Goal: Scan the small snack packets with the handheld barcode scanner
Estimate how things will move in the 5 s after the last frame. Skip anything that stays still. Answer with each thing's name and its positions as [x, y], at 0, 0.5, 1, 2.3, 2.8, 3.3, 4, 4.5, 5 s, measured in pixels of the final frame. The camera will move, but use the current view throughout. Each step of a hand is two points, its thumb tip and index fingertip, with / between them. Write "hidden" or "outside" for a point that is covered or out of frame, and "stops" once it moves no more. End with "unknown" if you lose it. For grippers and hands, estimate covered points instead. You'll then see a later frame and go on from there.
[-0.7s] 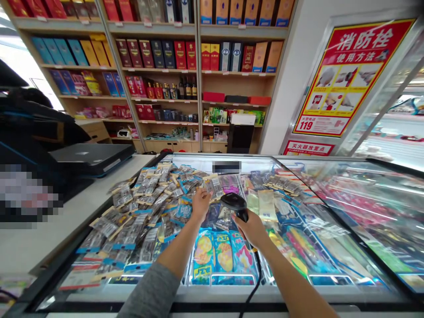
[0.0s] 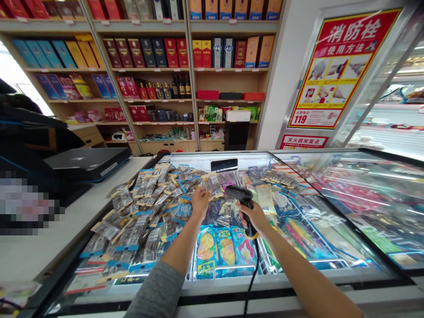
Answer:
black and yellow barcode scanner: [244, 203] [290, 185] [296, 186] [136, 234] [147, 230] [220, 198] [237, 198] [231, 201] [257, 193]
small clear snack packet: [212, 185] [257, 172] [284, 171] hidden hidden hidden hidden hidden hidden
small clear snack packet: hidden hidden hidden [112, 224] [116, 209] [192, 192] [208, 182] [207, 185] [217, 179]
left hand: [213, 188]/[208, 189] [254, 175]/[252, 172] [282, 175]/[285, 174] [116, 227]/[103, 236] [118, 221]/[117, 203] [193, 192]/[191, 180] [208, 187]/[206, 184] [208, 186]/[207, 184] [216, 184]/[215, 178]
right hand: [238, 204]/[240, 206] [286, 183]/[283, 185] [294, 180]/[293, 187] [125, 242]/[131, 242] [132, 235]/[143, 234] [210, 199]/[215, 200] [229, 203]/[232, 205] [227, 212]/[232, 213] [251, 193]/[251, 195]

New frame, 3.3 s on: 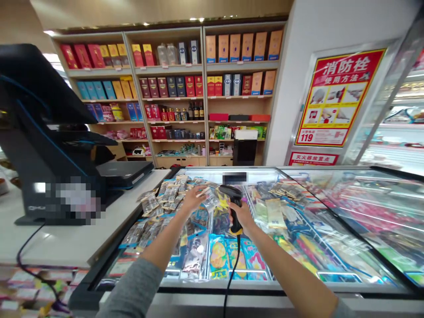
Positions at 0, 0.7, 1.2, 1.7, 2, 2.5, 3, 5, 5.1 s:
black and yellow barcode scanner: [234, 202] [248, 205] [243, 207] [266, 202] [300, 193] [301, 194] [263, 200] [254, 202] [254, 202]
small clear snack packet: [209, 198] [222, 192] [221, 194] [230, 189] [276, 179] [287, 183] hidden hidden hidden
left hand: [211, 197]/[208, 188] [222, 195]/[220, 194] [222, 195]/[220, 194] [229, 193]/[228, 188] [271, 179]/[269, 175] [283, 183]/[285, 179] [197, 187]/[199, 184] [230, 196]/[228, 196] [227, 196]/[226, 195]
right hand: [226, 202]/[229, 205] [241, 209]/[244, 212] [239, 217]/[244, 218] [260, 201]/[261, 204] [295, 189]/[294, 193] [296, 189]/[298, 196] [256, 199]/[259, 202] [246, 202]/[250, 205] [248, 205]/[252, 207]

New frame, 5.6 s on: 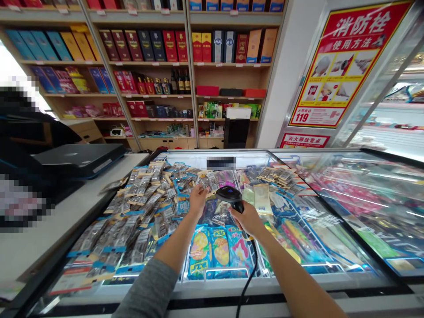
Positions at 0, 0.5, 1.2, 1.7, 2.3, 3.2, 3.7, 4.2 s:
black and yellow barcode scanner: [233, 199] [271, 191] [297, 192] [274, 190] [157, 208] [182, 196] [240, 203] [238, 205]
small clear snack packet: [209, 183] [227, 181] [280, 172] hidden hidden hidden hidden hidden
small clear snack packet: hidden hidden hidden hidden [135, 184] [153, 176] [186, 180] [213, 182]
left hand: [211, 187]/[207, 185] [223, 185]/[223, 180] [281, 179]/[280, 181] [223, 179]/[227, 177] [130, 192]/[131, 188] [159, 181]/[156, 180] unknown
right hand: [228, 209]/[232, 211] [265, 190]/[262, 191] [294, 186]/[296, 192] [267, 186]/[270, 191] [146, 210]/[152, 211] [170, 198]/[179, 202] [233, 206]/[237, 209] [232, 212]/[237, 216]

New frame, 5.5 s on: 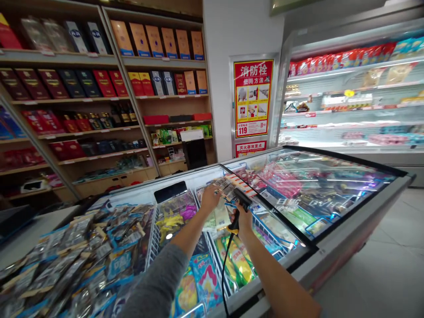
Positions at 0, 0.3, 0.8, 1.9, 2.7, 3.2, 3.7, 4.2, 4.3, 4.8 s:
black and yellow barcode scanner: [240, 205] [224, 211] [95, 268] [119, 255] [176, 230] [204, 218] [236, 198] [234, 200] [232, 202] [150, 248]
small clear snack packet: hidden hidden [67, 270] [98, 241] [156, 225] [163, 221] [224, 183] hidden hidden hidden
left hand: [220, 193]/[221, 188] [163, 213]/[167, 207] [56, 277]/[57, 266] [106, 240]/[106, 238] [158, 230]/[155, 226] [165, 224]/[161, 217] [223, 184]/[222, 180] [207, 194]/[211, 190] [186, 215]/[190, 209] [119, 274]/[130, 257]
right hand: [235, 201]/[239, 207] [217, 211]/[223, 214] [73, 279]/[91, 275] [101, 266]/[117, 262] unknown

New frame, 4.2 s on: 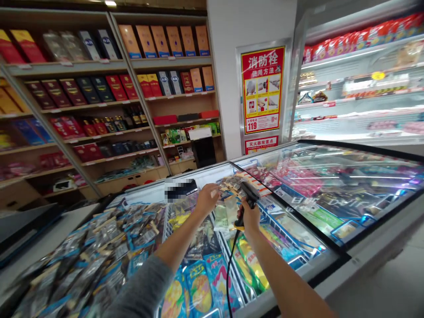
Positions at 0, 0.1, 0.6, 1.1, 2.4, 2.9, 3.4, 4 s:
black and yellow barcode scanner: [247, 199] [246, 201] [163, 247] [141, 272] [167, 252] [165, 254] [176, 248] [283, 217]
small clear snack packet with blue edge: hidden hidden hidden hidden [136, 241] [140, 237] [144, 234] [251, 198]
left hand: [219, 192]/[222, 188] [197, 214]/[202, 208] [135, 271]/[145, 254] [126, 272]/[117, 256] [142, 242]/[143, 238] unknown
right hand: [240, 197]/[246, 202] [236, 201]/[242, 206] [149, 253]/[161, 253] [128, 275]/[138, 276] [159, 269]/[167, 268] [158, 272]/[167, 272] [168, 268]/[175, 266] [275, 211]/[279, 219]

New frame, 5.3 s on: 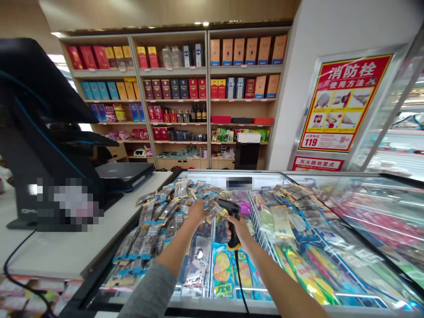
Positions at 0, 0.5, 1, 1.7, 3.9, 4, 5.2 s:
black and yellow barcode scanner: [231, 216] [237, 219] [230, 220] [291, 215] [237, 209] [236, 210] [304, 217]
small clear snack packet with blue edge: [209, 208] [216, 214] [207, 202] [254, 202] hidden hidden hidden
small clear snack packet with blue edge: hidden hidden hidden hidden [213, 200] [213, 200] [254, 196]
left hand: [209, 215]/[205, 205] [216, 218]/[213, 219] [209, 205]/[207, 208] [253, 207]/[254, 202] unknown
right hand: [225, 214]/[227, 217] [230, 217]/[230, 221] [225, 229]/[229, 233] [284, 212]/[285, 216] [230, 211]/[233, 214] [230, 212]/[233, 215] [297, 215]/[296, 217]

